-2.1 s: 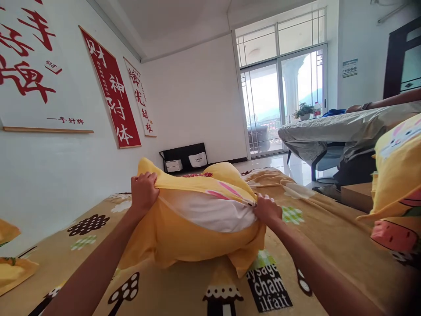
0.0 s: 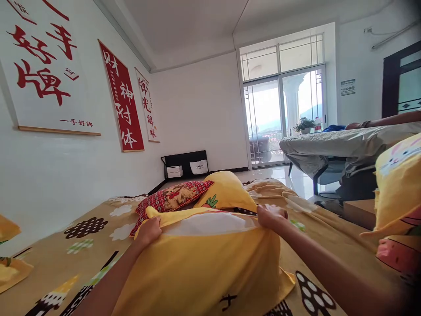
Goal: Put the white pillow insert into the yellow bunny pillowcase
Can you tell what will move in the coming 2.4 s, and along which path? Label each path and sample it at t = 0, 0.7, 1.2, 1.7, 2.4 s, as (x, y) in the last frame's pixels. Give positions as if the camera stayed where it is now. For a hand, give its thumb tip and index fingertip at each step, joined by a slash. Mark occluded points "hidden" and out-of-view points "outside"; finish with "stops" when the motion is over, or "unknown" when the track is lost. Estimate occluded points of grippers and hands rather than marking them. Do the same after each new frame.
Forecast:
yellow bunny pillowcase: (204, 259) (213, 244) (202, 246) (206, 267) (209, 271)
white pillow insert: (207, 225) (204, 196) (198, 199) (206, 229) (212, 233)
left hand: (154, 227)/(158, 227) (148, 202)/(150, 202) (144, 199)/(150, 195) (159, 236)/(167, 223) (160, 242)/(165, 229)
right hand: (262, 218)/(258, 216) (252, 180)/(245, 175) (252, 181)/(245, 172) (256, 232)/(248, 219) (266, 237)/(257, 228)

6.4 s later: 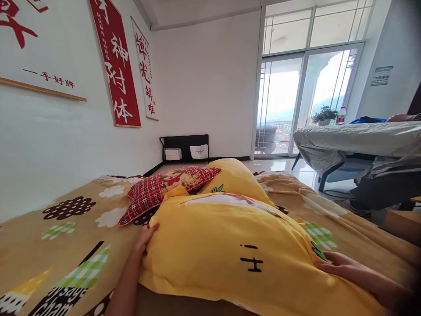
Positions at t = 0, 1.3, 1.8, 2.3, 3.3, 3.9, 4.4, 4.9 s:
yellow bunny pillowcase: (227, 250) hidden (231, 255) (233, 259) (219, 258) (197, 314) (214, 310) (216, 286)
white pillow insert: (227, 201) hidden (219, 194) (225, 206) (225, 222) (215, 268) (190, 256) (185, 246)

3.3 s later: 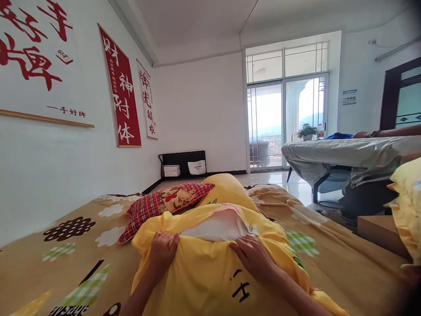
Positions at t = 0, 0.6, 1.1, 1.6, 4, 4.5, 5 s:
yellow bunny pillowcase: (210, 262) (190, 309) (206, 307) (210, 290) (177, 245) stops
white pillow insert: (216, 229) (206, 269) (186, 263) (182, 254) (170, 277) (167, 281) (164, 285)
left hand: (182, 232)/(179, 247) (167, 277)/(168, 283) (226, 272)/(233, 255) (218, 262)/(221, 248) (252, 262)/(255, 247) unknown
right hand: (233, 240)/(239, 252) outside (244, 263)/(246, 268) (258, 233)/(253, 234) (257, 235)/(247, 229) (266, 240)/(254, 233) (265, 236)/(257, 232)

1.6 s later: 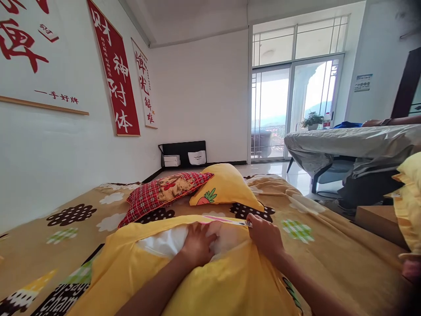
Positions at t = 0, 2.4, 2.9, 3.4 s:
yellow bunny pillowcase: (204, 276) (172, 235) stops
white pillow insert: (178, 243) (166, 265) (163, 268) (159, 272)
left hand: (213, 251)/(216, 238) (247, 251)/(250, 237) unknown
right hand: (254, 224)/(249, 224) (253, 226)/(243, 220) (261, 230)/(250, 224) (260, 227)/(252, 223)

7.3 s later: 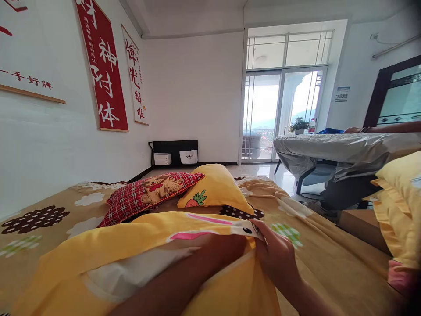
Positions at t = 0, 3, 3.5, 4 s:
yellow bunny pillowcase: (164, 239) hidden hidden (143, 244)

